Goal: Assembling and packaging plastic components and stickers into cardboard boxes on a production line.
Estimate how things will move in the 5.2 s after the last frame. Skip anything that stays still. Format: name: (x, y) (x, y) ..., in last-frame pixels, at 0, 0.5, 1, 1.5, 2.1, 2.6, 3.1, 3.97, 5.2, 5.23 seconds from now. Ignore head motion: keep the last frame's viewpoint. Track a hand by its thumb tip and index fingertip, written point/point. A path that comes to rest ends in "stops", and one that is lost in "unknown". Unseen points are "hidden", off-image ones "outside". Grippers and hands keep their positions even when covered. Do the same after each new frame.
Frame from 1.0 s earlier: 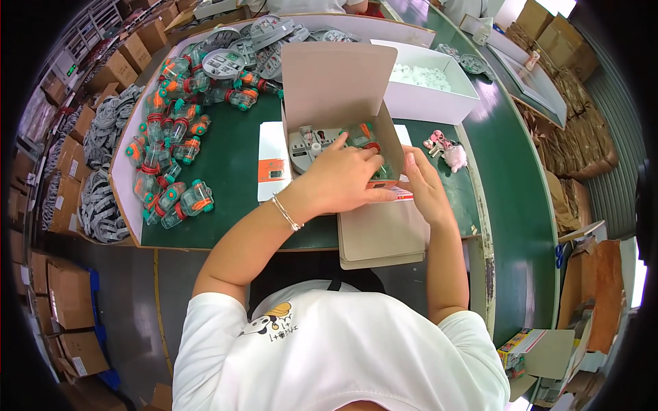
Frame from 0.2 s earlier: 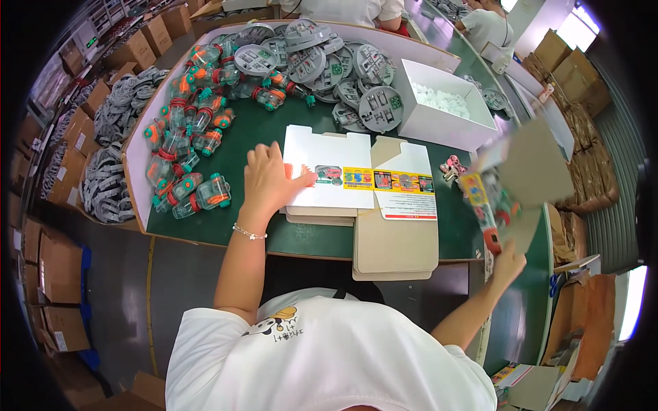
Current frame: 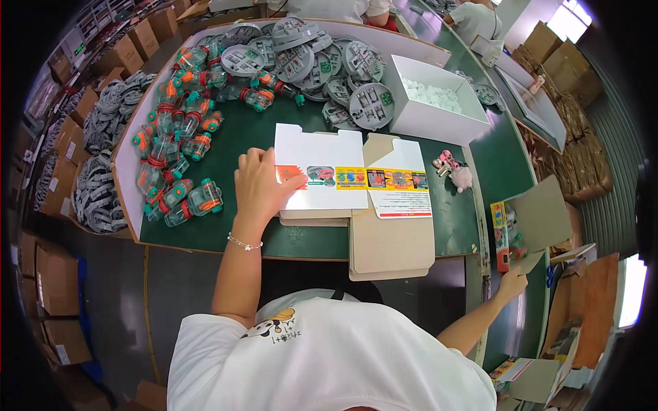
open printed box with toy parts: (522, 230) (542, 306) stops
printed folding cardboard box: (350, 177) (351, 183) (362, 151) (369, 167) (338, 164) (341, 174) (334, 168) (366, 162) stops
left hand: (299, 182)/(277, 157) (295, 187)/(291, 142) (305, 161)/(255, 104) (279, 202)/(274, 148) (310, 191)/(307, 151) (301, 190)/(307, 123) (322, 214)/(321, 143) (344, 216)/(335, 174) (277, 91)/(269, 72) (281, 90)/(271, 74)
right hand: (519, 262)/(516, 270) (408, 175)/(408, 166) (441, 192)/(457, 176) (414, 202)/(440, 151) (395, 188)/(408, 140) (386, 164)/(369, 136) (341, 159)/(349, 135) (355, 210)/(352, 187) (444, 74)/(448, 69) (435, 83)/(439, 78)

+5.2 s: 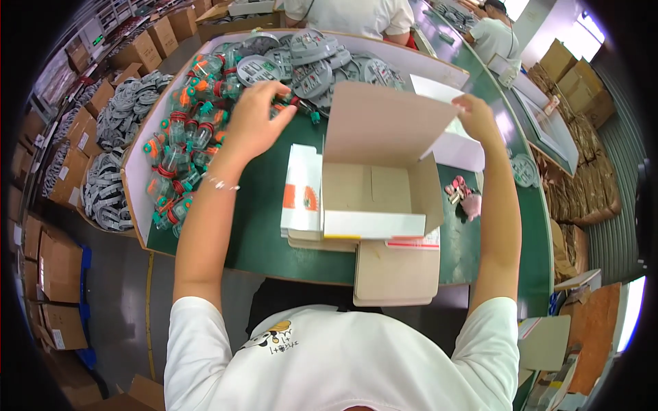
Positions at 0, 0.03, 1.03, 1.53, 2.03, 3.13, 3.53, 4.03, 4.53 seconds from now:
round gray plastic base: hidden hidden (301, 63) (333, 133) (387, 173) (357, 199) stops
small white plastic piece: hidden hidden (460, 57) (336, 131) (408, 179) (354, 201) (354, 201) (354, 201) (351, 192)
clear toy with orange and teal parts: (272, 116) (272, 116) (272, 116) (272, 116) (272, 116) (275, 99) (411, 152) (393, 188) (391, 189)
left hand: (293, 111)/(285, 91) (297, 110)/(288, 92) (306, 85)/(264, 60) (346, 176)/(322, 38) (372, 211)/(349, 94) (230, 89)/(252, 84) (377, 201)/(376, 169) (363, 237)/(376, 228) (308, 223)/(302, 208)
right hand: (461, 99)/(465, 94) (451, 107)/(455, 102) (459, 62)/(461, 52) (356, 160)/(347, 136) (362, 228)/(397, 123) (399, 184)/(422, 155) (396, 185)/(419, 170) (389, 204)/(395, 188) (412, 210)/(411, 218)

